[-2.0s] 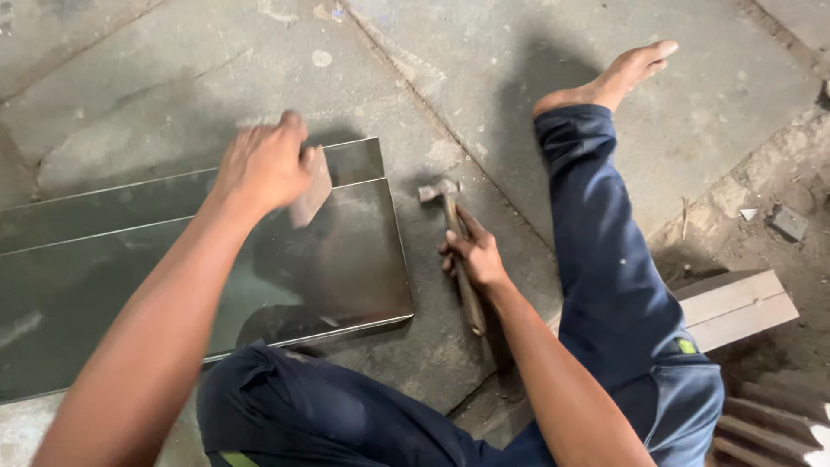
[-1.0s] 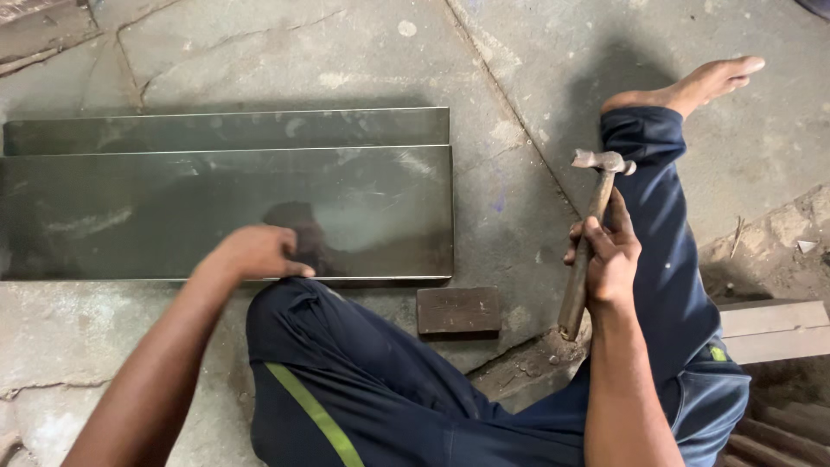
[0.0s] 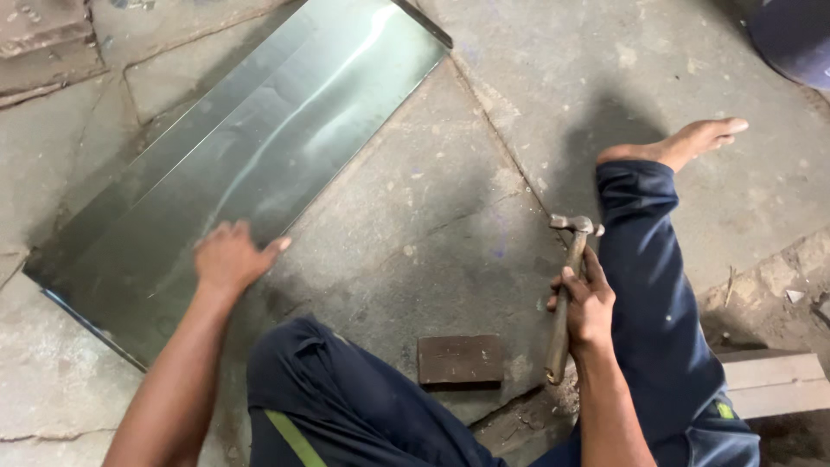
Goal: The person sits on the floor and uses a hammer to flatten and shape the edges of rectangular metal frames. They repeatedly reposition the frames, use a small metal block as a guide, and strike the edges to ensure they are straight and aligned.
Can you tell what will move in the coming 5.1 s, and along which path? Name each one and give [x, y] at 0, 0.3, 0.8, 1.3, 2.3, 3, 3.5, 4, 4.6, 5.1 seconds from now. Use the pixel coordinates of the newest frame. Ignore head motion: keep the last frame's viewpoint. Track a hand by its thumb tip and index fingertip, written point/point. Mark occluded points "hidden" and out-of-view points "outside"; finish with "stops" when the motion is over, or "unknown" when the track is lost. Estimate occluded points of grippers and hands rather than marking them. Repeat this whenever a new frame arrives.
ball-peen hammer with wooden handle: [568, 288] [565, 289] [530, 286] [444, 286] [439, 264] [436, 237] [436, 211] [440, 225] [529, 265] [418, 223]
rectangular sheet-metal frame with folded edges: [244, 169] [255, 154] [343, 109] [350, 120] [339, 111] [342, 120] [343, 152] [339, 106] [321, 91] [294, 119]
left hand: [287, 241]/[242, 233] [268, 247]/[253, 251] [413, 240]/[395, 223] [388, 265]/[373, 251] [400, 273]/[384, 260] [405, 273]/[387, 260] [392, 296]/[379, 284] [420, 289]/[382, 274] [334, 274]/[314, 260] [342, 274]/[322, 264]
right hand: [566, 267]/[582, 243] [562, 269]/[577, 244] [525, 293]/[541, 252] [431, 301]/[435, 246] [439, 274]/[437, 227] [437, 249]/[430, 205] [427, 232]/[429, 199] [429, 222]/[441, 186] [514, 266]/[534, 231] [418, 232]/[399, 211]

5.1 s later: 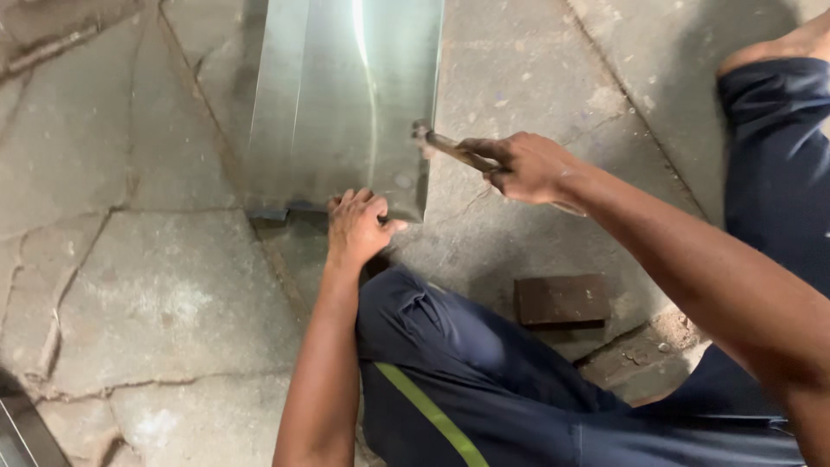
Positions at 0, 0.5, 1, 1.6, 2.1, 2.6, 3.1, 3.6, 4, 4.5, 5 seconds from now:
ball-peen hammer with wooden handle: [490, 165] [473, 199] [500, 183] [480, 73] [645, 222] [652, 241] [656, 244] [640, 242] [646, 241] [624, 216] [635, 212]
rectangular sheet-metal frame with folded edges: [350, 52] [348, 44] [330, 42] [348, 40] [325, 47] outside [429, 46] [428, 31] [430, 28] [313, 150] [303, 175]
left hand: [404, 224]/[382, 215] [406, 217]/[381, 207] [376, 250]/[346, 230] [413, 194]/[401, 197] [310, 269]/[276, 246] [577, 155]/[538, 155] [418, 137]/[373, 149] [423, 126]/[401, 147] [419, 114]/[406, 139] [423, 213]/[422, 233] [492, 185]/[469, 166]
right hand: [493, 175]/[467, 152] [478, 204]/[447, 190] [502, 190]/[474, 167] [480, 78]/[455, 51] [629, 217]/[624, 187] [657, 221]/[647, 197] [647, 232]/[642, 207] [629, 225]/[629, 197] [628, 226]/[634, 197] [619, 213]/[630, 176] [626, 228]/[644, 174]

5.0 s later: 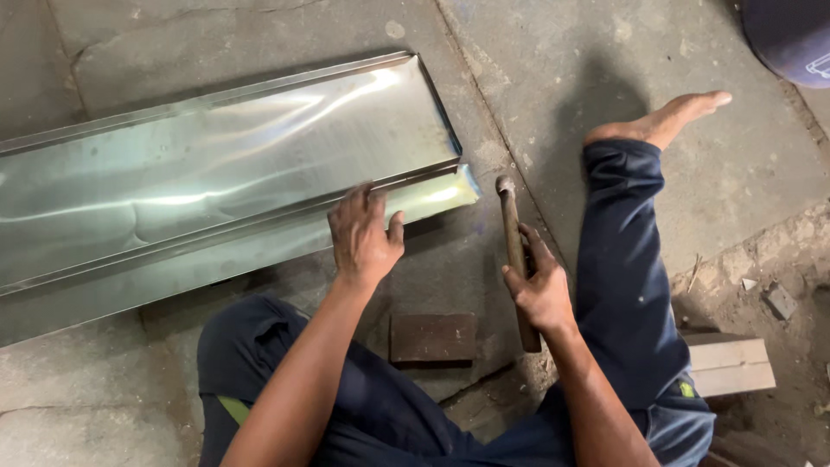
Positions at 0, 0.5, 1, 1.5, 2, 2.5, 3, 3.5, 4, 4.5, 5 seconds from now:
ball-peen hammer with wooden handle: [516, 259] [465, 223] [460, 210] [456, 185] [444, 168] [429, 159] [427, 132] [422, 133] [453, 196] [474, 248] [545, 268]
rectangular sheet-metal frame with folded edges: [201, 195] [210, 205] [217, 209] [220, 210] [220, 218] [213, 226] [210, 225] [209, 221] [213, 196] [202, 205] [190, 208]
left hand: [396, 223]/[378, 203] [388, 215]/[365, 188] [374, 190]/[343, 156] [375, 188]/[341, 155] [375, 185]/[342, 153] [377, 185]/[344, 152] [378, 187]/[346, 154] [378, 187]/[345, 153] [371, 195]/[340, 159] [370, 209]/[339, 173] [391, 227]/[355, 190]
right hand: [507, 274]/[525, 227] [461, 240]/[460, 193] [455, 223]/[445, 171] [445, 200]/[446, 175] [448, 186]/[440, 141] [427, 159]/[444, 154] [424, 127]/[441, 130] [422, 143]/[419, 97] [458, 221]/[451, 172] [480, 272]/[473, 218] [541, 268]/[555, 240]

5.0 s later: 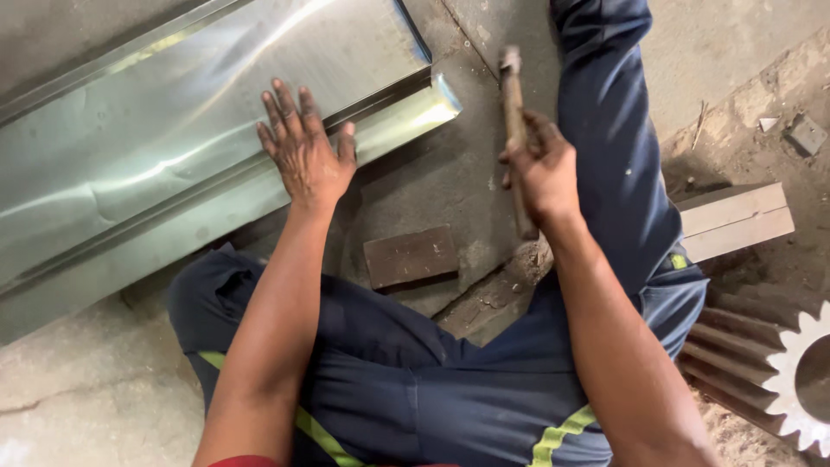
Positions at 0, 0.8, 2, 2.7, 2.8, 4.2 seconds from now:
small brown metal block: [411, 257] [421, 263] [398, 120] [399, 119] stops
left hand: [347, 123]/[299, 88] [436, 296]/[427, 228] [407, 149]/[363, 106] [401, 150]/[378, 116] [401, 150]/[377, 118] [411, 144]/[380, 122]
right hand: [508, 140]/[526, 106] [523, 140]/[520, 138] [445, 101]/[449, 95] [446, 100]/[450, 96] [447, 96]/[451, 95] [495, 111]/[509, 93]

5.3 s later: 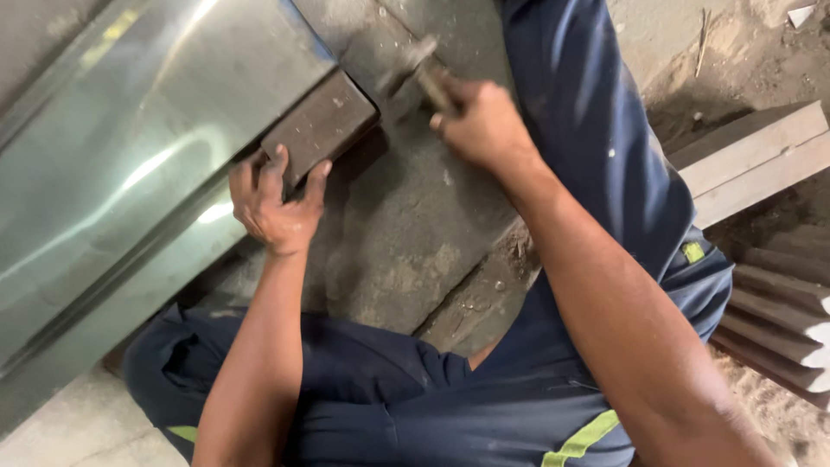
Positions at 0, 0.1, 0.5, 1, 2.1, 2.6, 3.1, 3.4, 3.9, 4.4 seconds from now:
ball-peen hammer with wooden handle: [460, 126] [466, 124] [450, 142] [444, 131] [433, 119] [449, 130] [447, 128] [450, 133] [449, 140] [467, 128]
small brown metal block: [318, 127] [317, 125] [311, 139] [312, 134] [315, 125] [302, 138] [302, 125] [309, 123] [307, 134] [380, 246]
left hand: [328, 161]/[284, 150] [324, 162]/[280, 151] [322, 161]/[277, 151] [320, 159]/[277, 146] [325, 162]/[283, 147] [318, 164]/[274, 151] [327, 161]/[270, 139] [342, 157]/[287, 118] [321, 149]/[294, 137] [376, 224]/[353, 249]
right hand: [441, 124]/[446, 76] [441, 116]/[449, 66] [425, 127]/[431, 72] [417, 116]/[423, 60] [409, 109]/[415, 58] [422, 109]/[436, 60] [423, 122]/[430, 71] [427, 122]/[432, 75] [425, 127]/[425, 78] [452, 110]/[456, 65]

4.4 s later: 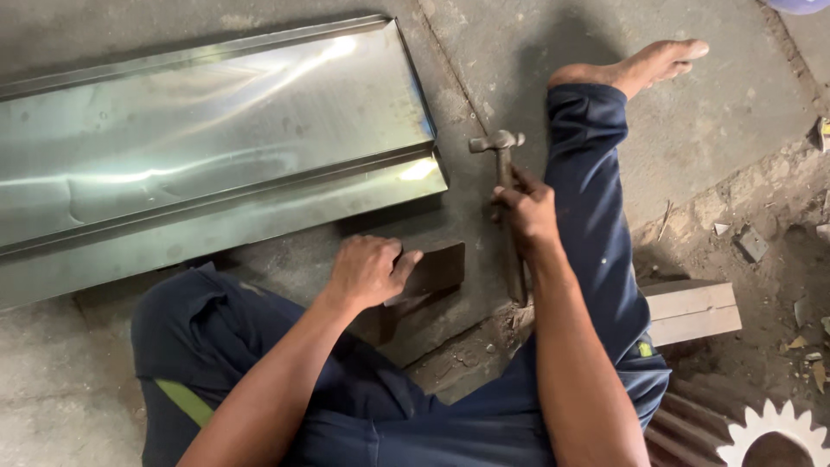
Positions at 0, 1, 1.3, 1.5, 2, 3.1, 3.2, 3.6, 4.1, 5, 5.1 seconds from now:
ball-peen hammer with wooden handle: [508, 208] [509, 251] stops
rectangular sheet-metal frame with folded edges: [188, 158] [179, 144] [198, 139] [207, 142] outside [244, 79] [226, 60] [220, 42] [238, 40] [314, 7] [301, 7]
left hand: [419, 256]/[387, 274] [373, 212]/[370, 168] [379, 220]/[372, 166] [374, 214]/[361, 150] outside [91, 64]/[26, 37] [266, 30]/outside outside outside outside outside
right hand: [499, 193]/[504, 168] [518, 187]/[527, 183] [477, 148]/[491, 138] [492, 117]/[483, 124] [476, 160]/[482, 114] [409, 17]/outside [396, 1]/outside outside outside outside outside

